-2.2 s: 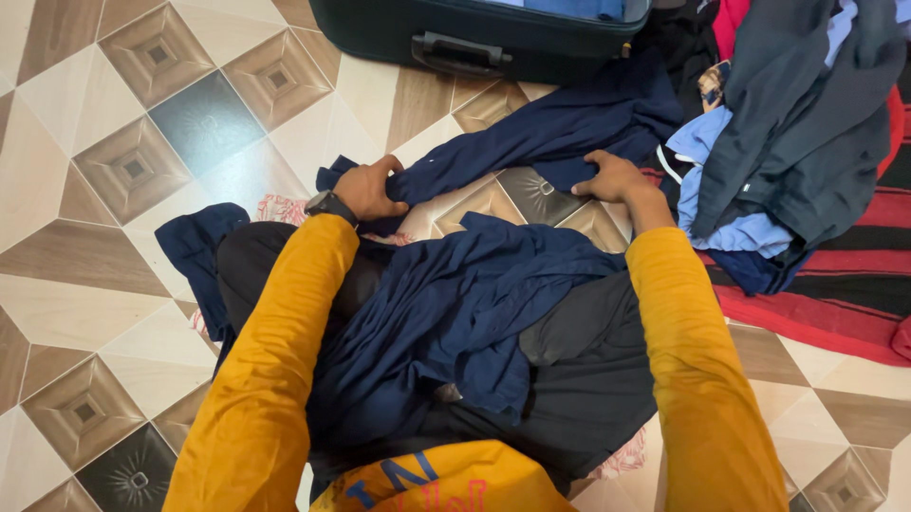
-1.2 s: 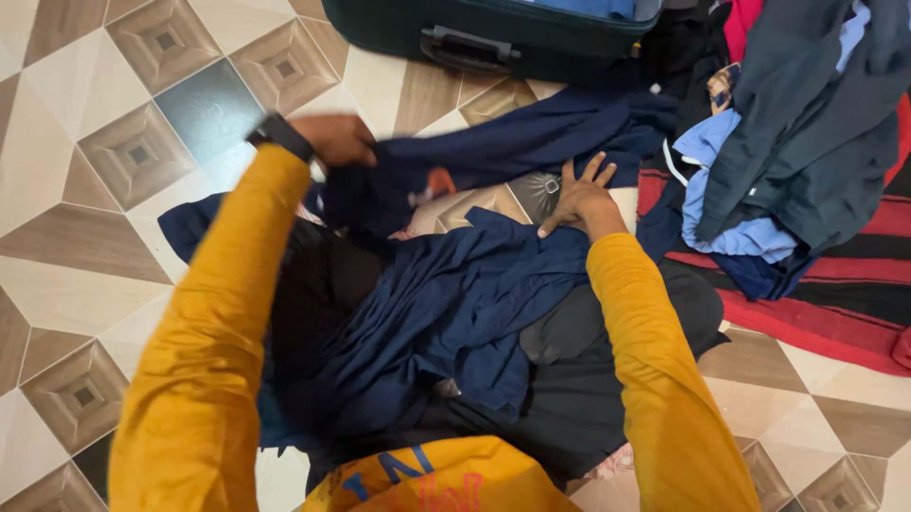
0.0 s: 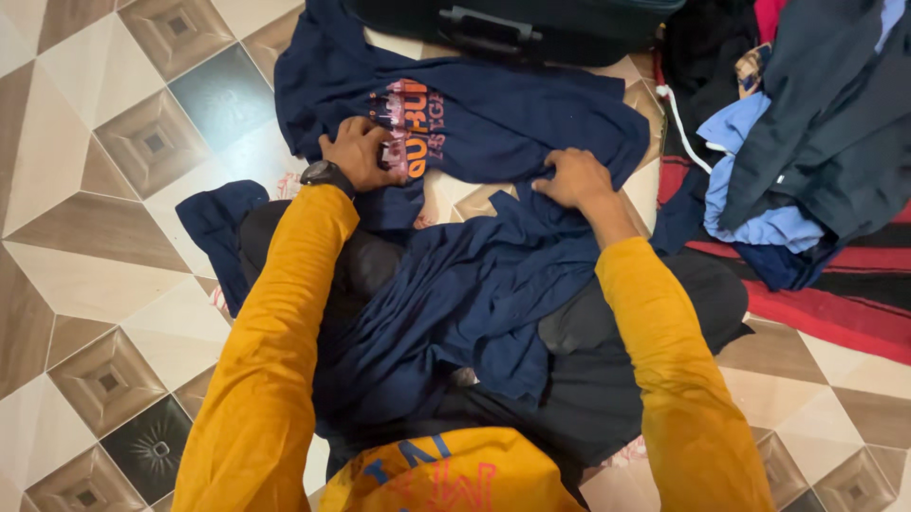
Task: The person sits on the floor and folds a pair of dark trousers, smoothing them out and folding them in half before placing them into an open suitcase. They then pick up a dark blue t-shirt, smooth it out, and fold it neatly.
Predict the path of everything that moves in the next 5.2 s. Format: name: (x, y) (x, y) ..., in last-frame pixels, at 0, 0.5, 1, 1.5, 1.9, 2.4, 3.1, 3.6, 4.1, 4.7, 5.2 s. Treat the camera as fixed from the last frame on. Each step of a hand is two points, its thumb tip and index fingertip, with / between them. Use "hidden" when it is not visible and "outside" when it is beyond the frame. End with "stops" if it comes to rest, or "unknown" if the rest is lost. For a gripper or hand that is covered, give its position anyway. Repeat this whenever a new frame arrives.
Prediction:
navy t-shirt with orange print: (463, 121) (458, 121) (444, 109) (431, 175) (447, 175) (451, 174) (448, 177) (451, 176) (446, 176) (439, 177) (436, 179)
left hand: (393, 180)/(387, 142) (375, 150)/(370, 121) (306, 116)/(301, 96) (204, 116)/(184, 102) (385, 144)/(373, 109) (343, 135)/(332, 129) (350, 111)/(339, 116) (297, 93)/(273, 86) (385, 120)/(376, 92) (411, 135)/(398, 131) (442, 137)/(421, 142)
right hand: (537, 189)/(550, 166) (519, 199)/(535, 184) (587, 138)/(589, 132) (604, 162)/(606, 141) (553, 151)/(579, 114) (571, 146)/(600, 125) (527, 175)/(556, 128) (526, 174)/(554, 127) (528, 175)/(557, 127) (510, 185)/(533, 136) (510, 184)/(534, 135)

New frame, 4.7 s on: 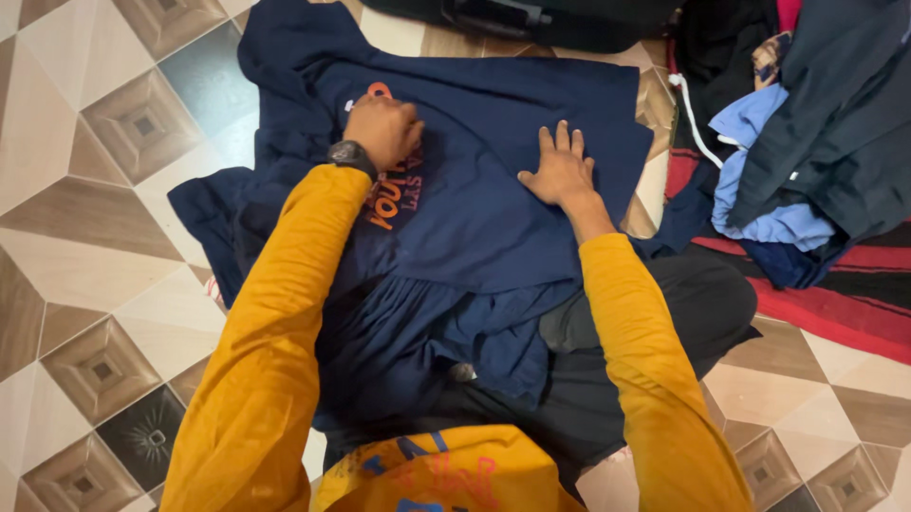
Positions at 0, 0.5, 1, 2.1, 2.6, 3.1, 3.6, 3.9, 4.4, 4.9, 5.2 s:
left hand: (421, 124)/(407, 120) (453, 127)/(431, 132) (457, 131)/(434, 140) (448, 190)/(437, 127) (463, 188)/(453, 126) (456, 187)/(446, 124) (454, 180)/(444, 120) (449, 190)/(437, 124) (445, 178)/(433, 125) (438, 169)/(423, 111) (444, 202)/(420, 113)
right hand: (521, 178)/(546, 127) (521, 177)/(547, 126) (520, 179)/(546, 128) outside unknown

